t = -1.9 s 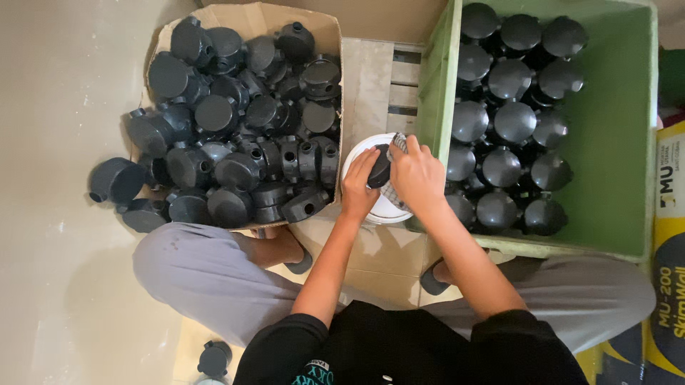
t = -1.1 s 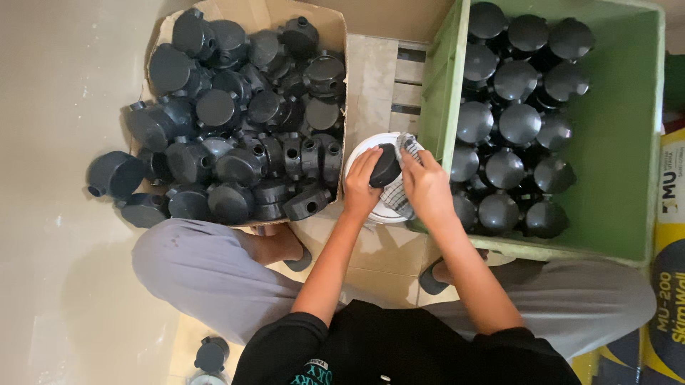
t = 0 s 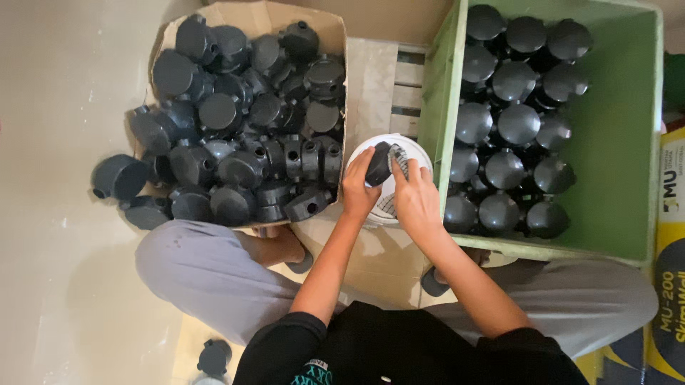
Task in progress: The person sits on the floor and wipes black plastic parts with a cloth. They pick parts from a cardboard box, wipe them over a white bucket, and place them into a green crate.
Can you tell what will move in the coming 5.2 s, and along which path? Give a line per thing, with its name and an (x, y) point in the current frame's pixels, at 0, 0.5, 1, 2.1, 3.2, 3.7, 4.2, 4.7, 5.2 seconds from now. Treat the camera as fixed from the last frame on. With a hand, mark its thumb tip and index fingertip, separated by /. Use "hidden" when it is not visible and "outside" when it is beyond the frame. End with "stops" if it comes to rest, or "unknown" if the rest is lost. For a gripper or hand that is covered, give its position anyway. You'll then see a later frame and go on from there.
grey checkered cloth: (398, 169) (392, 169) (402, 197) (390, 198) (391, 204) (387, 205) (385, 207) (386, 205) (392, 193)
right hand: (401, 183)/(394, 160) (401, 167)/(388, 152) (400, 158)/(405, 158) (407, 170)/(402, 154) (401, 174)/(403, 165) (400, 177)/(399, 163) (397, 182)/(400, 167) (402, 179)/(404, 164) (402, 159)/(388, 143)

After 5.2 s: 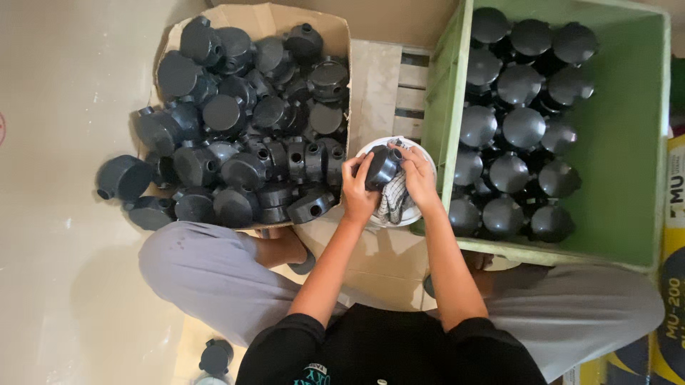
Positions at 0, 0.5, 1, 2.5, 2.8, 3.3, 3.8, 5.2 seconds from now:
grey checkered cloth: (395, 196) (386, 206) (386, 205) (396, 206) (396, 201) (395, 204) (392, 200) (391, 198)
left hand: (376, 180)/(372, 154) (379, 181)/(373, 156) (379, 171)/(377, 153) (388, 182)/(379, 163) (389, 188)/(389, 171) (384, 185)/(385, 164) (378, 184)/(379, 164) (382, 182)/(375, 161)
right hand: (405, 163)/(392, 146) (400, 189)/(401, 165) (405, 181)/(404, 160) (406, 191)/(408, 174) (406, 188)/(396, 167) (406, 192)/(398, 170) (401, 194)/(392, 172) (401, 191)/(391, 172)

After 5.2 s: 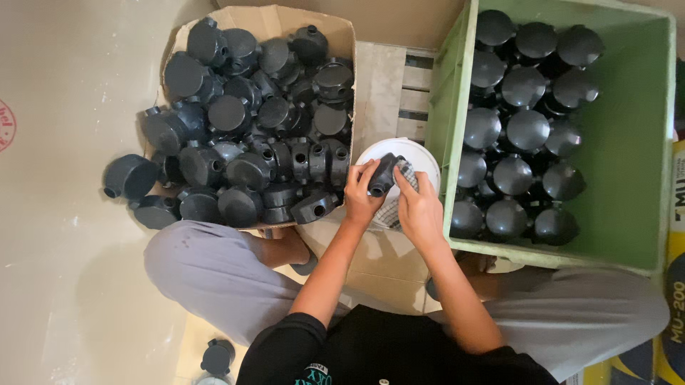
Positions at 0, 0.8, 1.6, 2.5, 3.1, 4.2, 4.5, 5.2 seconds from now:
grey checkered cloth: (395, 198) (389, 192) (397, 187) (396, 190) (395, 186) (398, 181) (405, 199) (396, 194)
right hand: (406, 191)/(395, 172) (392, 184)/(397, 168) (403, 175)/(395, 159) (405, 182)/(396, 164) (401, 175)/(392, 158) (400, 178)/(394, 158) (405, 164)/(411, 164) (411, 167)/(404, 154)

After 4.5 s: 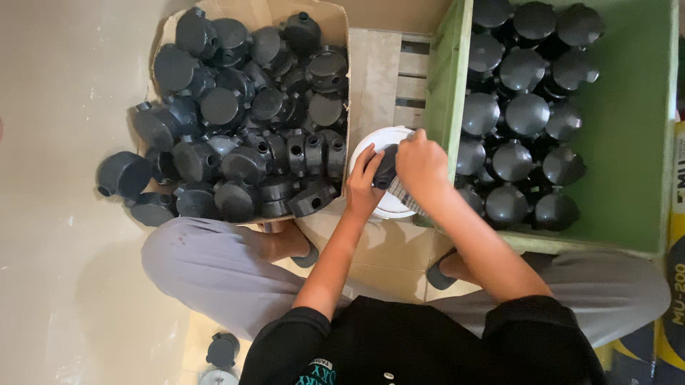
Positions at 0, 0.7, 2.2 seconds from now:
right hand: (402, 154)/(408, 154) (408, 157)/(401, 144) (402, 168)/(403, 153)

